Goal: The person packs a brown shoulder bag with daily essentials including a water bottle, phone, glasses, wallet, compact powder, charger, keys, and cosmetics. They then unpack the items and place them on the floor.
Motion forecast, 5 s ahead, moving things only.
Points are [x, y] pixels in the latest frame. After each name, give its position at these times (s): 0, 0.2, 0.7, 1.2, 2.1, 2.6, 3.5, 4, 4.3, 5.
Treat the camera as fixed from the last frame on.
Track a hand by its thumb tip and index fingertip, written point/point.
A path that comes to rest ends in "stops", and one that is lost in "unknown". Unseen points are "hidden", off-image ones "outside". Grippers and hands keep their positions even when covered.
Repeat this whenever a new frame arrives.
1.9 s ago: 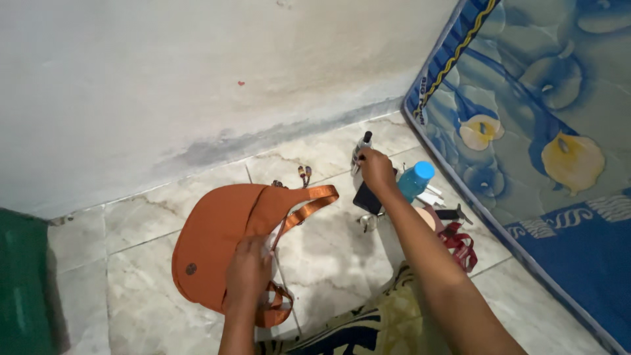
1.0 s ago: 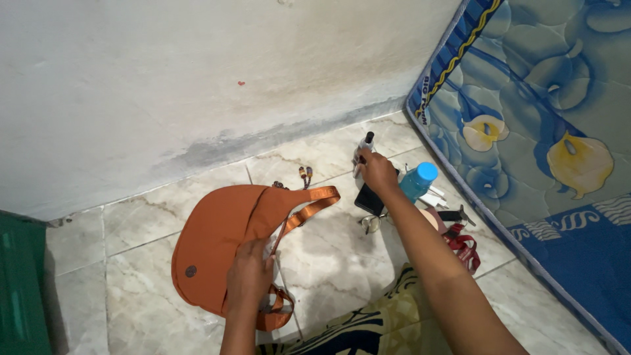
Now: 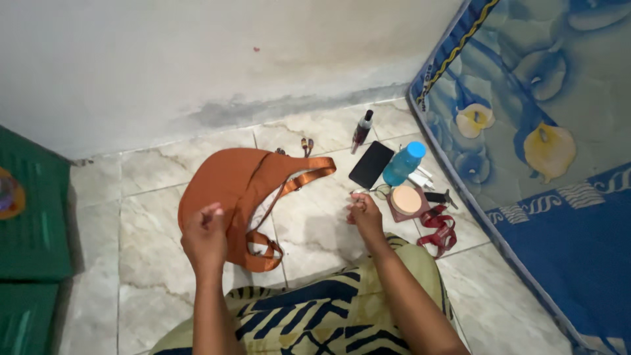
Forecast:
brown shoulder bag: [232, 199] [232, 199] [228, 198] [266, 207] [295, 221] [285, 204] [223, 175] [236, 187] [221, 195] [221, 195]
left hand: [218, 210]/[216, 206] [236, 222]/[233, 219] [236, 231]/[229, 205] [222, 222]/[221, 211] [228, 236]/[232, 220] [237, 246]/[227, 210] [209, 225]/[187, 213] [231, 235]/[230, 230] [237, 220]/[226, 208] [237, 213]/[229, 204]
right hand: [352, 204]/[352, 195] [351, 207]/[352, 198] [330, 210]/[327, 203] [318, 196]/[310, 191] [363, 190]/[356, 179] [355, 201]/[345, 178] [281, 168]/[271, 149] [322, 190]/[321, 170] [405, 171]/[429, 153] [396, 166]/[416, 146]

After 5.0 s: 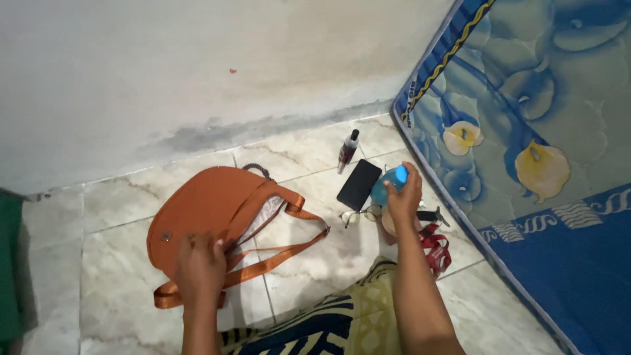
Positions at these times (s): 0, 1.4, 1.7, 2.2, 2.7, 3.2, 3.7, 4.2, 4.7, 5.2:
blue water bottle: [388, 185] [294, 220] [296, 219] [293, 220] stops
left hand: [219, 243]/[211, 233] [267, 248]/[249, 208] [267, 249]/[251, 211] [264, 248]/[247, 212] stops
right hand: [385, 182]/[405, 162] [341, 213]/[343, 184] [346, 219]/[342, 189] [340, 218]/[337, 194] [338, 219]/[336, 195] [340, 216]/[336, 193] stops

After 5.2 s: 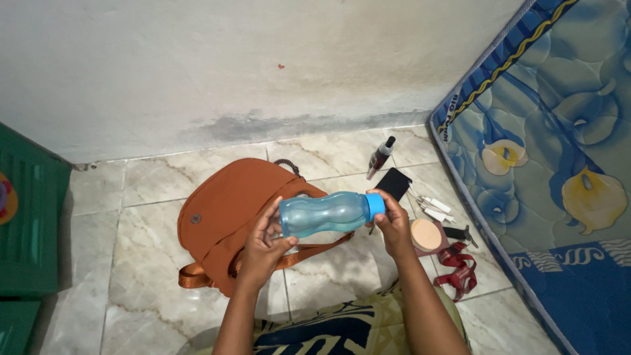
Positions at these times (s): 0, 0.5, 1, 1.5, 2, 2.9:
brown shoulder bag: [242, 219] [242, 219] [242, 219] [242, 207] [259, 221] [267, 226]
blue water bottle: [331, 213] [331, 213] [332, 218] [313, 227] [297, 224] [228, 219]
left hand: [298, 239]/[280, 200] [298, 240]/[281, 201] [290, 228]/[288, 212] [247, 250]/[242, 242] [272, 245]/[266, 219] [224, 234]/[213, 207]
right hand: [376, 215]/[370, 193] [375, 214]/[369, 193] [373, 220]/[368, 194] [319, 222]/[333, 207] [307, 230]/[320, 213] [232, 236]/[225, 209]

